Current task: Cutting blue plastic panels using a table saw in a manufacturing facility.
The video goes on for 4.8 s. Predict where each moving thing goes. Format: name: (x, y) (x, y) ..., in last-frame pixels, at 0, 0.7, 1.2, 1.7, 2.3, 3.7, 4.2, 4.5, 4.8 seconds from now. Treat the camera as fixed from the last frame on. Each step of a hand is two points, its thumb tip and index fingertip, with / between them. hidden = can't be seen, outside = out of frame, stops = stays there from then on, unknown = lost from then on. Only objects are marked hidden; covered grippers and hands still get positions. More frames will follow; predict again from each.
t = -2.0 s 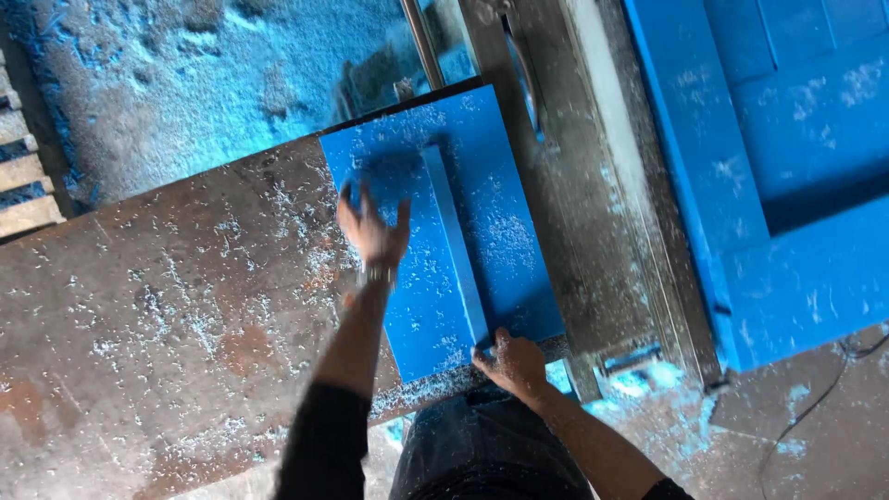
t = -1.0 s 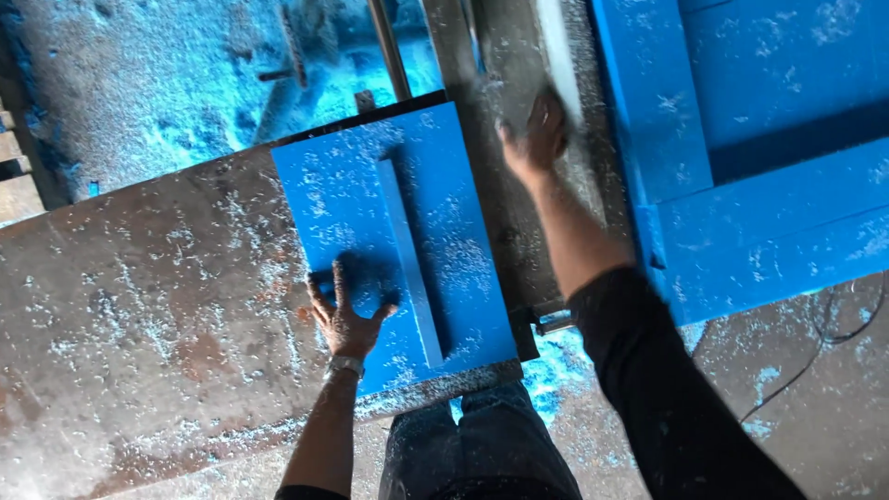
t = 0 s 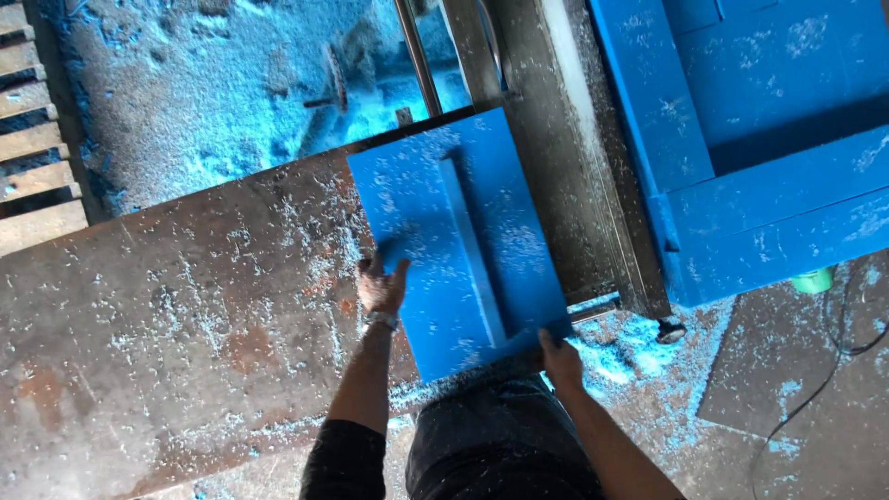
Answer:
wide blue plastic panel: (460, 244) (486, 199) (485, 186) (481, 183) (475, 185) (470, 182) (464, 166) (458, 158) (453, 152)
thin blue push stick: (472, 251) (472, 251) (500, 192) (519, 238) (608, 379) (615, 370) (605, 354) (601, 344) (597, 338)
rusty metal sliding table: (222, 322) (222, 322) (222, 322) (222, 322) (222, 322) (205, 298) (200, 280) (193, 271) (195, 264)
left hand: (412, 260)/(385, 246) (436, 218)/(408, 206) (437, 209)/(416, 197) (480, 310)/(452, 250) (467, 312)/(445, 257) (462, 312)/(436, 253) (451, 290)/(430, 236) (449, 290)/(425, 228) (447, 288)/(422, 222)
right hand: (535, 331)/(547, 350) (564, 284)/(572, 300) (523, 267)/(543, 263) (536, 317)/(544, 327) (635, 456)/(645, 467) (640, 445)/(652, 457) (627, 428)/(639, 437) (624, 418)/(634, 427) (622, 411)/(634, 418)

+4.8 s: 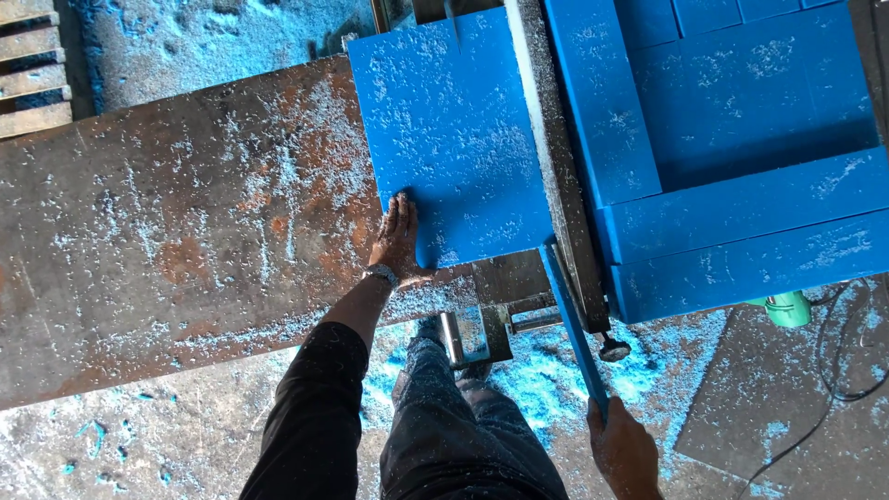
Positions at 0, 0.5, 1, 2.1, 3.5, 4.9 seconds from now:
wide blue plastic panel: (450, 137) (440, 111) (431, 78) (409, 64) outside hidden
thin blue push stick: (574, 333) (570, 294) (561, 262) (547, 240) outside outside
narrow blue plastic strip: hidden hidden hidden (489, 52) outside outside
rusty metal sliding table: (192, 225) (204, 200) (197, 167) (178, 132) outside outside
left hand: (433, 272)/(412, 203) (432, 252)/(406, 178) (425, 228)/(398, 150) (416, 201)/(394, 127) (351, 78)/(333, 11) unknown
right hand: (591, 408)/(604, 417) (589, 373)/(603, 384) (582, 342)/(598, 350) (566, 322)/(588, 318) outside outside

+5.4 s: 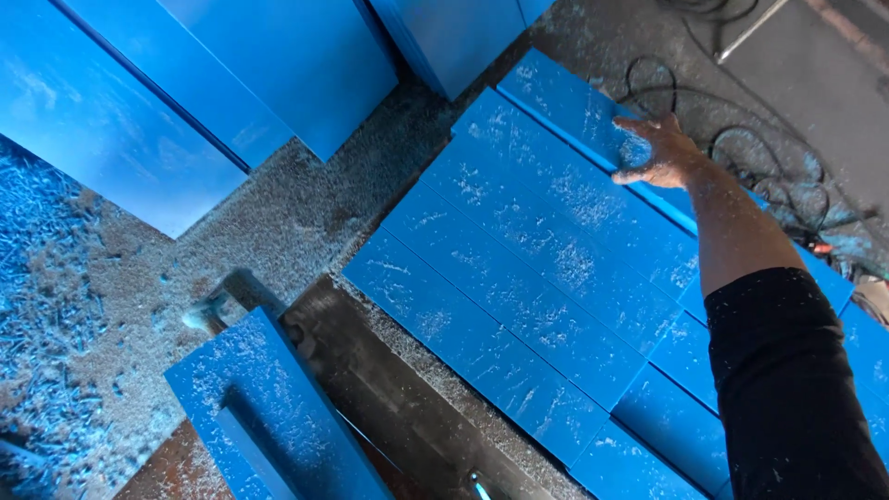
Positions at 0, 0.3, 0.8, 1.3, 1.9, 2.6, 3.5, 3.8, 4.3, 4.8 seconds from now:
wide blue plastic panel: hidden hidden (330, 396) (365, 379) (377, 374) (388, 425) outside outside stops
thin blue push stick: (271, 472) (271, 472) (271, 472) (371, 475) (395, 455) (435, 498) outside stops
narrow blue plastic strip: (625, 156) (595, 151) hidden hidden hidden hidden hidden hidden hidden hidden
rusty metal sliding table: (169, 475) (169, 475) (169, 475) outside outside outside outside outside outside outside
right hand: (611, 180)/(616, 121) (593, 162)/(605, 126) (386, 455)/(385, 421) outside/(398, 487) outside outside outside outside outside outside

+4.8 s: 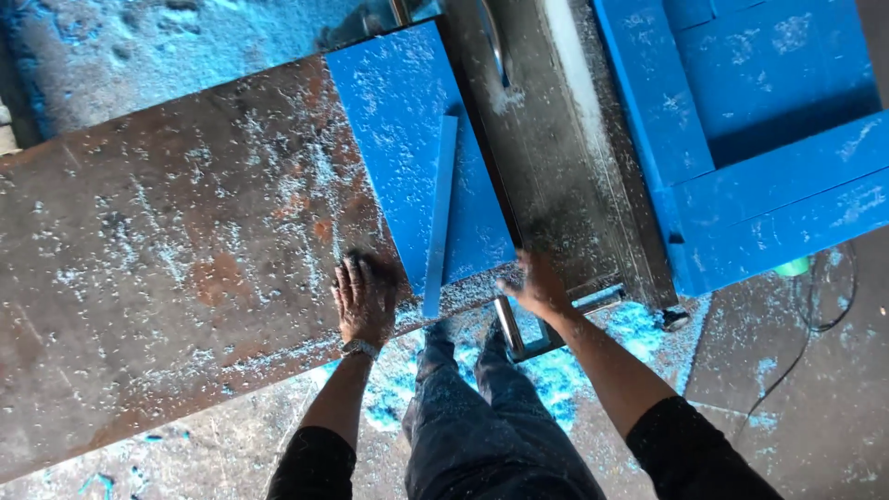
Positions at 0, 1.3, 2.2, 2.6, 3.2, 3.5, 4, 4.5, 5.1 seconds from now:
wide blue plastic panel: (420, 153) (438, 217) (492, 184) (473, 166) (497, 186) (517, 185) (514, 181) (508, 153) (490, 150)
thin blue push stick: (440, 215) (440, 215) (440, 215) (440, 215) (440, 215) (440, 215) (440, 215) (557, 228) (628, 343)
rusty metal sliding table: (208, 250) (265, 275) stops
left hand: (392, 293)/(361, 264) (422, 246)/(403, 244) (477, 234)/(459, 223) (458, 250)/(447, 250) (481, 215)/(460, 205) (499, 199)/(476, 195) (495, 196)/(477, 193) (514, 272)/(492, 222) (510, 285)/(481, 224)
right hand: (499, 283)/(515, 254) (517, 325)/(531, 307) (556, 254)/(574, 238) (549, 185)/(550, 169) (577, 289)/(566, 310) (583, 271)/(587, 285) (571, 278)/(573, 285) (566, 298)/(569, 299) (656, 415)/(658, 408)

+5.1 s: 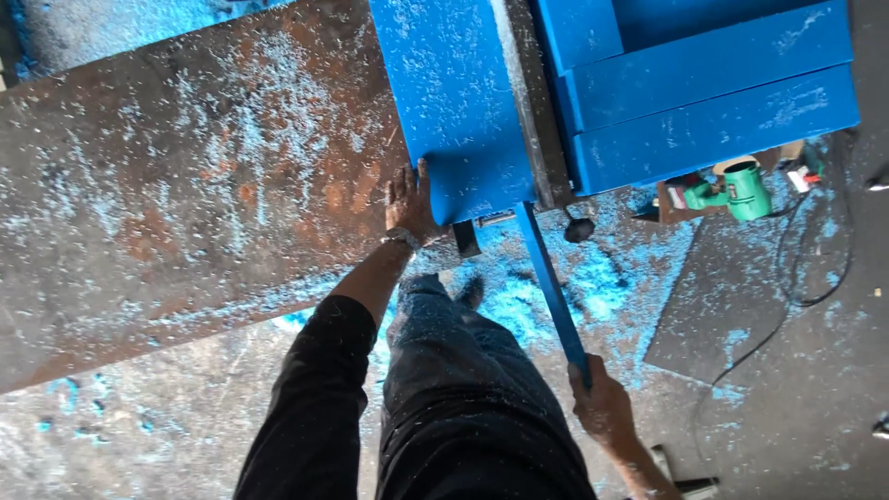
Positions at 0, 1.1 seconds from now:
rusty metal sliding table: (187, 187) (165, 190)

